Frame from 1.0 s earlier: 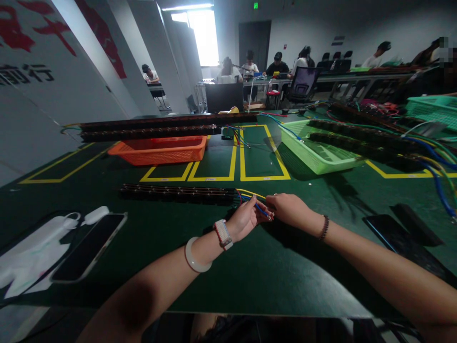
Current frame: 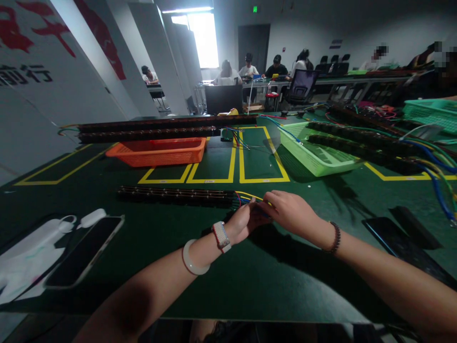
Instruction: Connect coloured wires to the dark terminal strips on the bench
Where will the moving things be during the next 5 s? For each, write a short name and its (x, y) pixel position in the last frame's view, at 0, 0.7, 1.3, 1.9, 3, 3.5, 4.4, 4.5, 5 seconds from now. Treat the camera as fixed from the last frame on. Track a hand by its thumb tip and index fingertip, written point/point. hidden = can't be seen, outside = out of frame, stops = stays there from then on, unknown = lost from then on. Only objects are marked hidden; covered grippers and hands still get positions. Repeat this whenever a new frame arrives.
left hand: (256, 199)/(264, 207) (261, 200)/(275, 216) (267, 204)/(276, 226) (267, 203)/(277, 226) (256, 196)/(256, 203) (254, 196)/(263, 201) (255, 198)/(267, 205) stops
right hand: (261, 206)/(268, 207) (269, 207)/(265, 211) (273, 217)/(272, 224) (259, 206)/(251, 204) (256, 212)/(253, 207) (262, 211)/(262, 208) (266, 191)/(270, 191) (264, 190)/(268, 190) (263, 194)/(267, 192)

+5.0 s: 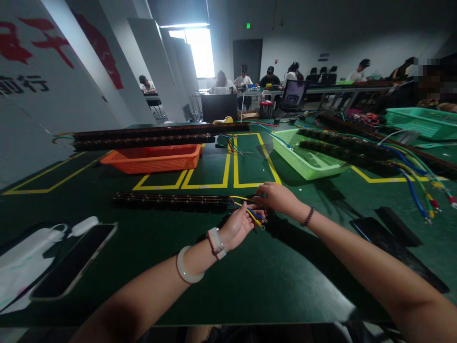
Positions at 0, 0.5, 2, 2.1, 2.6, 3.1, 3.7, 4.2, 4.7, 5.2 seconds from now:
left hand: (247, 202)/(259, 206) (247, 202)/(258, 205) (252, 204)/(261, 212) (255, 206)/(265, 214) (257, 206)/(265, 231) (260, 209)/(266, 231) (247, 200)/(257, 205) (251, 203)/(252, 209) (246, 200)/(257, 209) (248, 201)/(259, 210)
right hand: (255, 198)/(259, 196) (254, 219)/(255, 215) (263, 215)/(256, 214) (263, 213)/(260, 216) (258, 205)/(254, 206) (247, 209)/(248, 208) (250, 207)/(250, 207) (249, 208)/(256, 209) (259, 208)/(265, 209) (257, 197)/(264, 198)

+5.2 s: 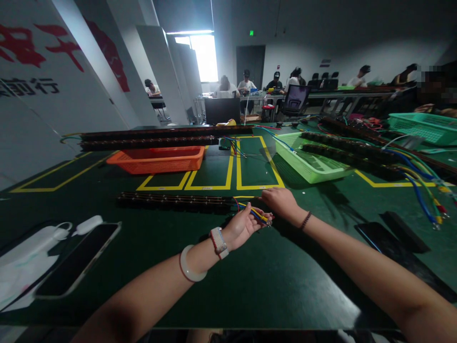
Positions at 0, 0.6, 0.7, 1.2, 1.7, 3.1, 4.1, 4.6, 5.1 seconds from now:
dark terminal strip with yellow and blue wires: (178, 202) (177, 201) (178, 201) (177, 201) (178, 201) (176, 202) (176, 199) (278, 171) (354, 147)
left hand: (251, 202)/(262, 212) (250, 202)/(261, 210) (250, 202)/(261, 210) (250, 204)/(256, 215) (254, 205)/(258, 212) (262, 210)/(270, 234) (275, 230)/(268, 255) stops
right hand: (260, 199)/(267, 200) (258, 218)/(270, 217) (261, 220)/(267, 219) (263, 207)/(272, 211) (253, 217)/(261, 211) (261, 204)/(258, 205) (226, 203)/(227, 192) (327, 193)/(334, 169) (396, 174)/(430, 159)

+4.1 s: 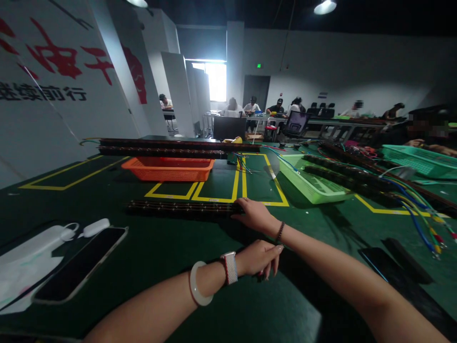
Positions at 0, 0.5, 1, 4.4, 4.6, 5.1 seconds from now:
dark terminal strip with yellow and blue wires: (187, 208) (287, 189) (355, 173) hidden hidden hidden
left hand: (283, 246)/(275, 272) (285, 246)/(276, 272) (286, 247)/(278, 270) (195, 205)/(197, 187) (203, 212)/(207, 206) (187, 214)/(194, 212)
right hand: (234, 216)/(235, 205) (333, 213)/(339, 191) (394, 200)/(423, 189) unknown

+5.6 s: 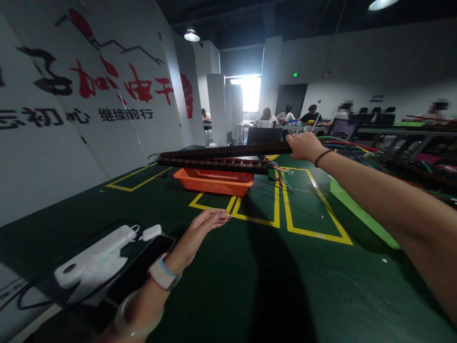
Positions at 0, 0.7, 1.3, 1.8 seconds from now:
long dark terminal strip with red, green and yellow wires: (228, 152) (226, 162) (211, 194) (202, 215)
left hand: (219, 213)/(226, 211) (207, 159)/(214, 154) (205, 194)/(208, 190) (203, 220)/(205, 217)
right hand: (288, 152)/(290, 141) (286, 164)/(282, 157) (296, 217)/(296, 209) (279, 245)/(283, 232)

